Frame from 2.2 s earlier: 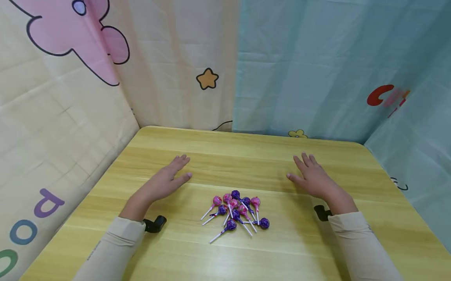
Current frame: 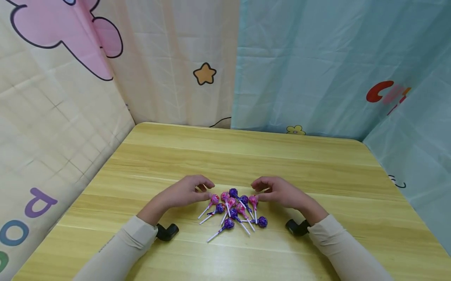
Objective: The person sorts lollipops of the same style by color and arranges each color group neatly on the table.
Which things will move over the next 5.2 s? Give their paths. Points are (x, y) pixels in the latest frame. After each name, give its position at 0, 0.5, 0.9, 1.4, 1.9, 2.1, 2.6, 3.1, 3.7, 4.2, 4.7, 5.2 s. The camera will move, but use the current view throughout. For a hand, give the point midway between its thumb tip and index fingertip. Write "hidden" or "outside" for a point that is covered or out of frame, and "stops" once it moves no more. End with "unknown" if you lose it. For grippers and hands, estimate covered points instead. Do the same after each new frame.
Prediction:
left hand: (211, 193) (213, 194) (214, 196) (213, 197) (213, 198) (214, 199) (215, 199) (217, 198) (223, 197) (225, 195) (232, 191) (235, 192)

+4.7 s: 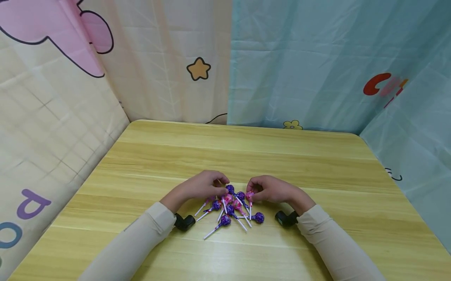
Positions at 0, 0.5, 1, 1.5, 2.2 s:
purple lollipop: (230, 190) (231, 190) (231, 190) (234, 187) (217, 175)
left hand: (227, 189) (230, 190) (231, 190) (232, 185) (214, 171)

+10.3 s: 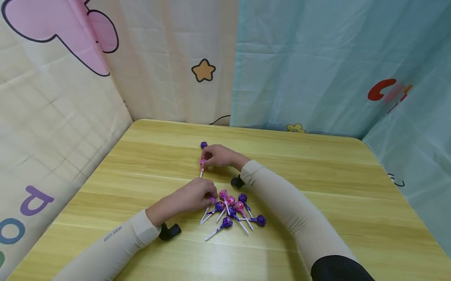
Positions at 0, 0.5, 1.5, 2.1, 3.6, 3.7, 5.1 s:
pink lollipop: (211, 202) (212, 203) (212, 204) (211, 204) (211, 204) (211, 204) (210, 165)
left hand: (213, 203) (213, 203) (213, 204) (213, 205) (213, 205) (213, 205) (211, 161)
right hand: (200, 164) (199, 166) (203, 159) (217, 165) (239, 202) stops

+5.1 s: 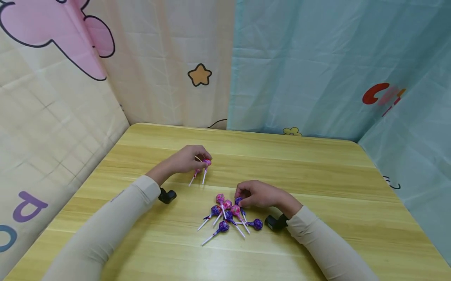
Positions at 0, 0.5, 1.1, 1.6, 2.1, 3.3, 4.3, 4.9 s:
left hand: (208, 163) (208, 168) (209, 171) (209, 171) (208, 171) (213, 181) (216, 214) (215, 214)

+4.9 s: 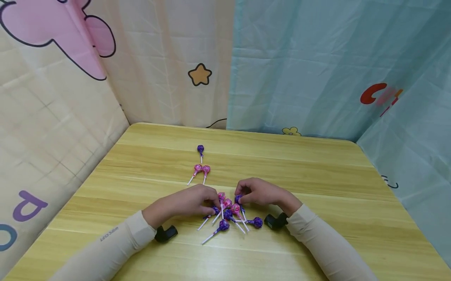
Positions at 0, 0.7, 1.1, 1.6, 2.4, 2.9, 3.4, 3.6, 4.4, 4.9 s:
purple lollipop: (239, 201) (233, 177) (227, 163) (214, 153) (206, 152) stops
right hand: (236, 201) (230, 175) (224, 160) (213, 149) (206, 149) (203, 150) (204, 149) (205, 149) (211, 149) (217, 160)

